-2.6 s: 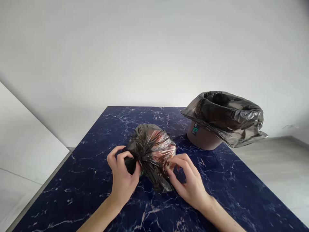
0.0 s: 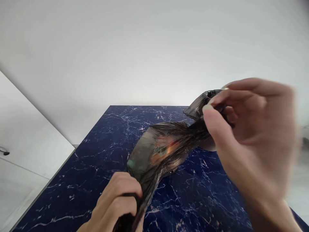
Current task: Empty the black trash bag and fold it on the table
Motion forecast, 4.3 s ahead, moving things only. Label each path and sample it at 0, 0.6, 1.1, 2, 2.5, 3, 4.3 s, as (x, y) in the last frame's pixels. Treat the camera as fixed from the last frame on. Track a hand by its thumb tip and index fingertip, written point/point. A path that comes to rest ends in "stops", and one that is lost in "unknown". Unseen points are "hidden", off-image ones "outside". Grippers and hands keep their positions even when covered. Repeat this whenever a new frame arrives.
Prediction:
black trash bag: (157, 153) (150, 184) outside (157, 196) (155, 185) (149, 184) (153, 190)
orange soda can: hidden hidden (167, 212) (167, 212) (156, 197) hidden (71, 167)
right hand: (209, 111)/(223, 86) (180, 164)/(168, 178) outside (191, 222)/(176, 227) (173, 131)/(167, 132) (165, 151)/(152, 150) (174, 158)/(171, 156)

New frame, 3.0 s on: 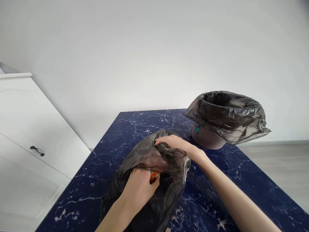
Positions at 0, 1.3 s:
right hand: (165, 147)/(154, 146) (173, 152)/(171, 152)

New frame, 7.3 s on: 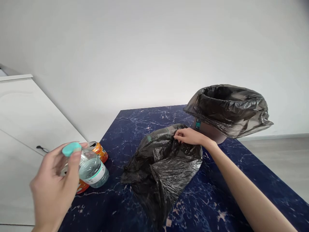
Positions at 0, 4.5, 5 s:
black trash bag: (163, 169) (158, 191) (169, 181)
clear water bottle with teal cap: hidden (129, 180) (102, 185)
right hand: (175, 137)/(176, 140) (170, 142)/(170, 141) (182, 128)/(183, 126)

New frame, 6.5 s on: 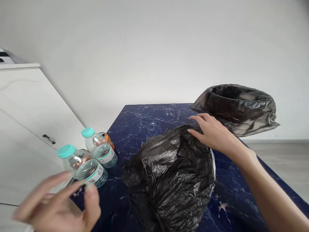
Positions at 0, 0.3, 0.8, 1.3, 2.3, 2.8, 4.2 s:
black trash bag: (170, 177) (176, 181) (190, 195) (187, 200) (185, 195) (186, 205) (182, 184)
left hand: (104, 182)/(97, 183) (149, 187)/(156, 167) (151, 178)/(144, 154) (121, 172)/(132, 156) outside/(180, 219) unknown
right hand: (189, 131)/(188, 120) (189, 192)/(180, 168) outside/(217, 213) outside (224, 223)/(211, 192) outside/(232, 228) (193, 188)/(189, 167)

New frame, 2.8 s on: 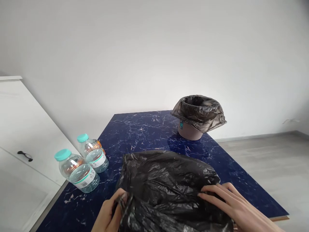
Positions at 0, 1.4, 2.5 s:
black trash bag: (169, 192) (166, 177) (172, 188)
right hand: (226, 219)/(199, 199) (175, 179)/(172, 162) outside/(156, 213)

